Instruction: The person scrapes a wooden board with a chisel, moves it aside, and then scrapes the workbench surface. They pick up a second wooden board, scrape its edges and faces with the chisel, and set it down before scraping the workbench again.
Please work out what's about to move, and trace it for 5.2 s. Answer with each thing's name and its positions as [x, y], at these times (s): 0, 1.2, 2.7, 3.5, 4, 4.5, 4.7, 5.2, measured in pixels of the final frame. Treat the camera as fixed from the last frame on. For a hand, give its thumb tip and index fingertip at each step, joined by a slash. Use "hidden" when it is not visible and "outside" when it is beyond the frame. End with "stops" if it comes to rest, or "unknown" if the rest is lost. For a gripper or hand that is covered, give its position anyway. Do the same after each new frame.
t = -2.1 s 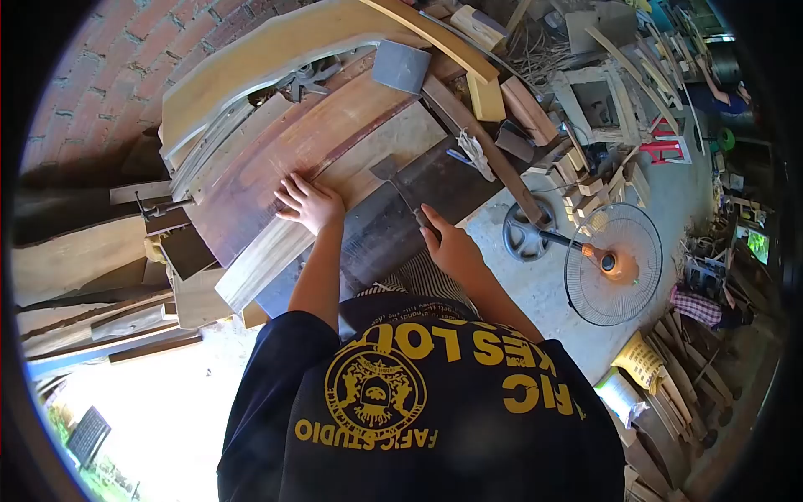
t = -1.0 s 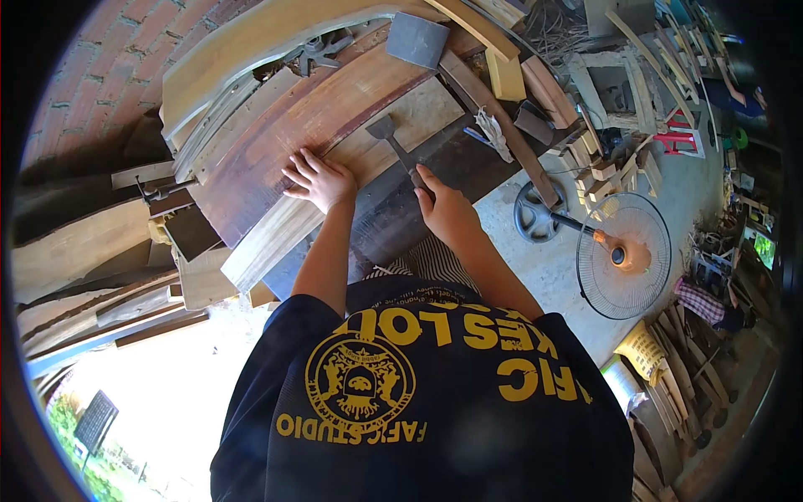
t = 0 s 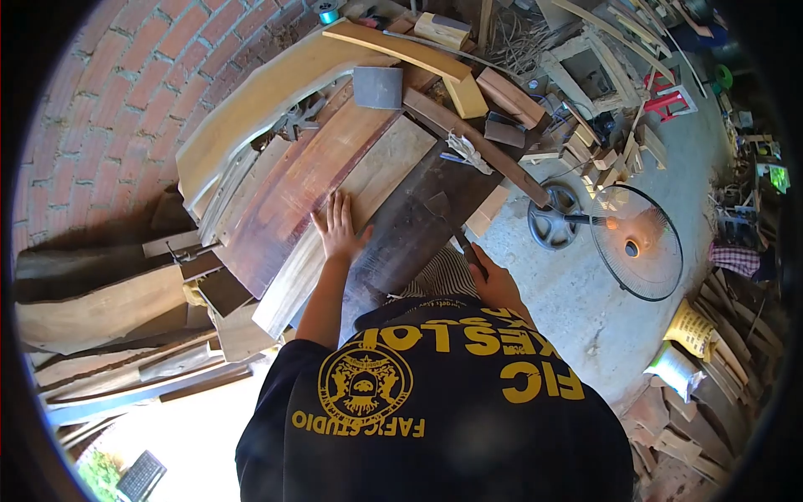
wide-blade chisel: [457, 232] [460, 238] [459, 229] [444, 187] [441, 171] [444, 167] [447, 168] [446, 160]
left hand: [370, 226]/[345, 195] [271, 302]/[266, 324] [408, 213]/[404, 186] [337, 202]/[305, 199] stops
right hand: [471, 267]/[475, 242] [472, 275]/[478, 249] [476, 262]/[481, 242] [463, 217]/[460, 195] [460, 198]/[455, 178] [464, 193]/[458, 172] [468, 193]/[462, 174] [469, 186]/[461, 166]

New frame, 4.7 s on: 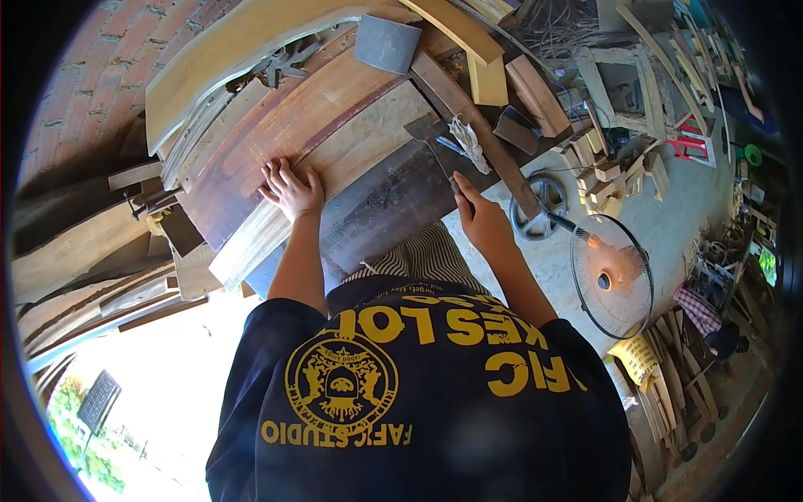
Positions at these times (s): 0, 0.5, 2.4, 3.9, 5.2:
wide-blade chisel: [442, 162] [444, 152] [448, 158] [432, 133] [444, 164]
left hand: [308, 168]/[280, 158] [307, 168]/[280, 158] [141, 495]/outside [292, 166]/[262, 180] [292, 166]/[260, 180]
right hand: [456, 197]/[456, 172] [460, 189]/[458, 163] [464, 188]/[463, 164] [450, 173]/[448, 151] [463, 199]/[459, 173]

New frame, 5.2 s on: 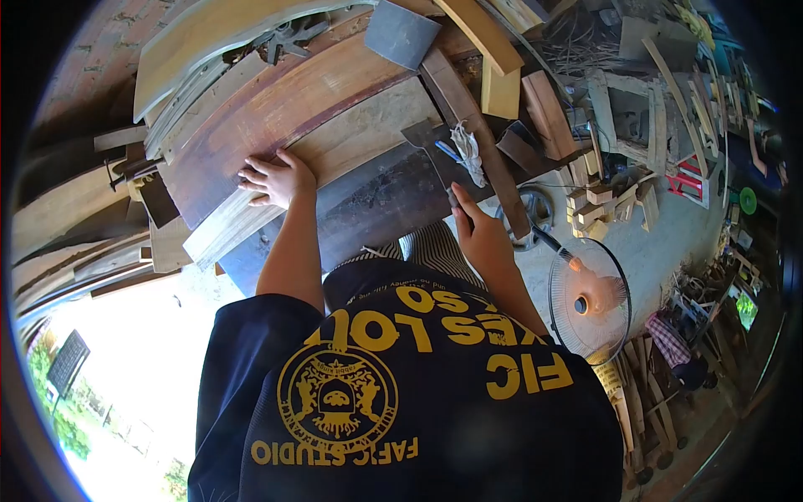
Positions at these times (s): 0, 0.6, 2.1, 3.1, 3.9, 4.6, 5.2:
wide-blade chisel: [440, 173] [429, 161] [490, 256] [489, 255] [485, 252] [389, 193] [367, 187]
left hand: [279, 150]/[244, 161] [279, 149]/[244, 159] [429, 159]/[437, 122] [401, 127]/[423, 106] [397, 137]/[406, 104] [257, 165]/[228, 170] unknown
right hand: [455, 213]/[455, 185] [438, 204]/[441, 176] [489, 297]/[498, 276] [489, 294]/[498, 275] [487, 293]/[494, 273] [406, 237]/[407, 210] [383, 230]/[385, 203]

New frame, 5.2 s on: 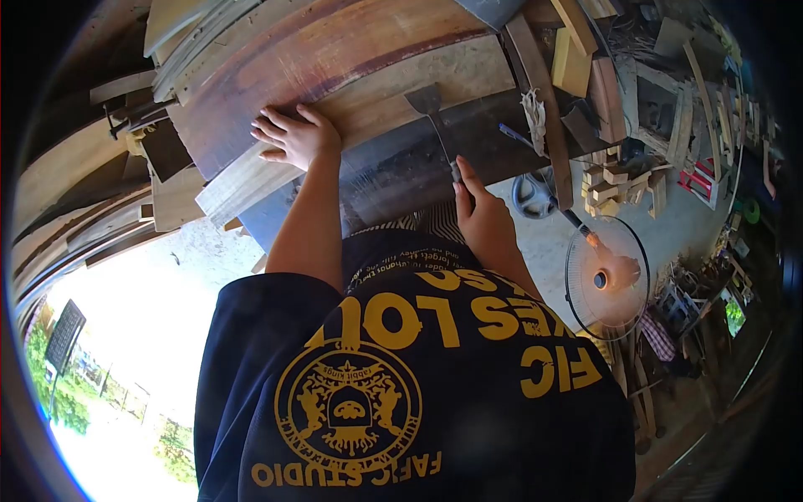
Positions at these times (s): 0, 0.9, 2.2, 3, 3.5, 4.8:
wide-blade chisel: [443, 141] [434, 135] [498, 229] [510, 261] hidden [541, 295]
long pale wooden board: [349, 113] [349, 113] [349, 113] [340, 93] [323, 102] [454, 188]
right hand: [457, 189]/[460, 160] [451, 183]/[453, 155] [501, 271]/[514, 247] [507, 293]/[517, 274] unknown

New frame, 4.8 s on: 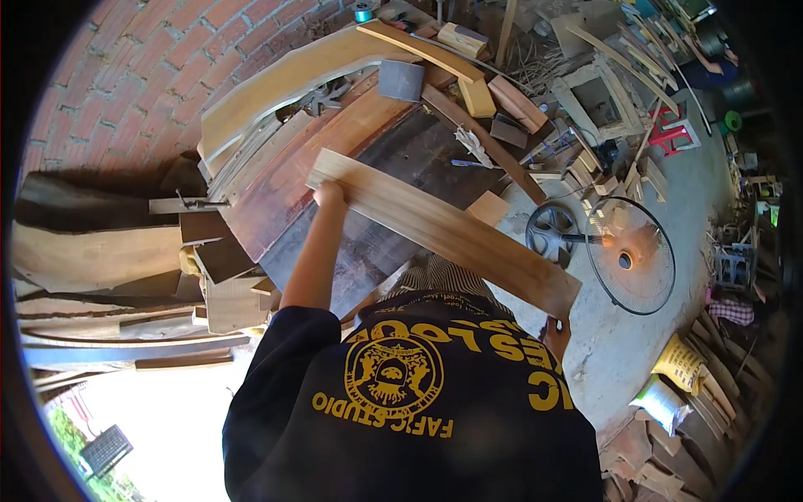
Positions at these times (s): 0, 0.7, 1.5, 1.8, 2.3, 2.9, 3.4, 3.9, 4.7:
wide-blade chisel: [561, 282] [557, 300] [516, 246] [507, 278] [480, 271] [460, 258] [460, 256] [491, 262] [479, 250]
long pale wooden board: [445, 228] [466, 241] [418, 199] [397, 183] [384, 174] [380, 165] [379, 163] [380, 167] [379, 171]
left hand: [323, 180]/[332, 177] [365, 166]/[375, 178] [303, 155]/[313, 152] [292, 145]/[302, 145] [285, 127]/[291, 127] [295, 118]/[301, 123] [377, 171]/[377, 176] [396, 192]/[392, 195] [391, 205]/[397, 210]
right hand: [552, 312]/[552, 314] [542, 350]/[545, 344] [517, 301]/[519, 294] [496, 282]/[501, 270] [473, 274]/[478, 260] [454, 263]/[463, 252] [457, 262]/[464, 246] [500, 285]/[506, 268] [496, 285]/[495, 259]

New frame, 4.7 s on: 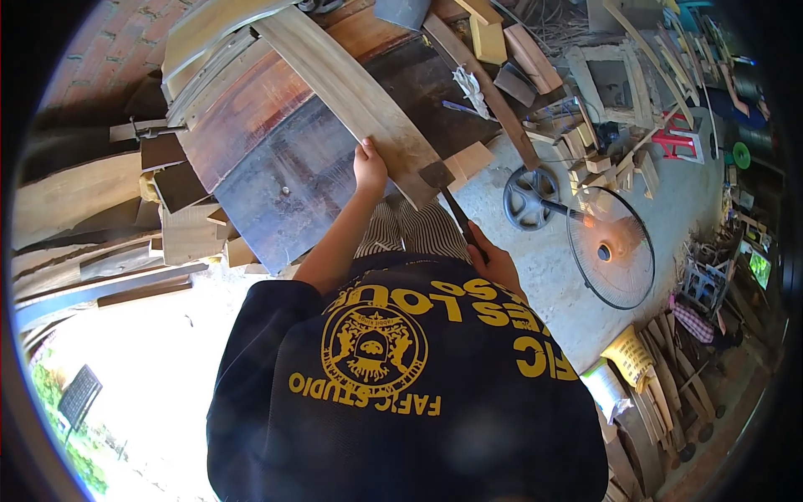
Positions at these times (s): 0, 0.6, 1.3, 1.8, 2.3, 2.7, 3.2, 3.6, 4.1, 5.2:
wide-blade chisel: [457, 208] [444, 214] [428, 210] [419, 199] [421, 210] [435, 224] [414, 216] [418, 218] [399, 182] [378, 153]
long pale wooden board: [358, 100] [336, 112] [333, 113] [336, 111] [338, 114] [340, 112] [337, 109] [337, 107] [332, 110] [338, 114]
left hand: [365, 139]/[371, 145] [340, 164]/[348, 168] [341, 151]/[345, 165] [341, 152]/[347, 157] stops
right hand: [469, 250]/[473, 222] [465, 257]/[468, 228] [448, 251]/[449, 221] [440, 238]/[437, 213] [439, 252]/[437, 225] [455, 263]/[452, 238] [437, 257]/[433, 233] [439, 257]/[434, 232] [415, 221]/[413, 195] [402, 197]/[399, 171]

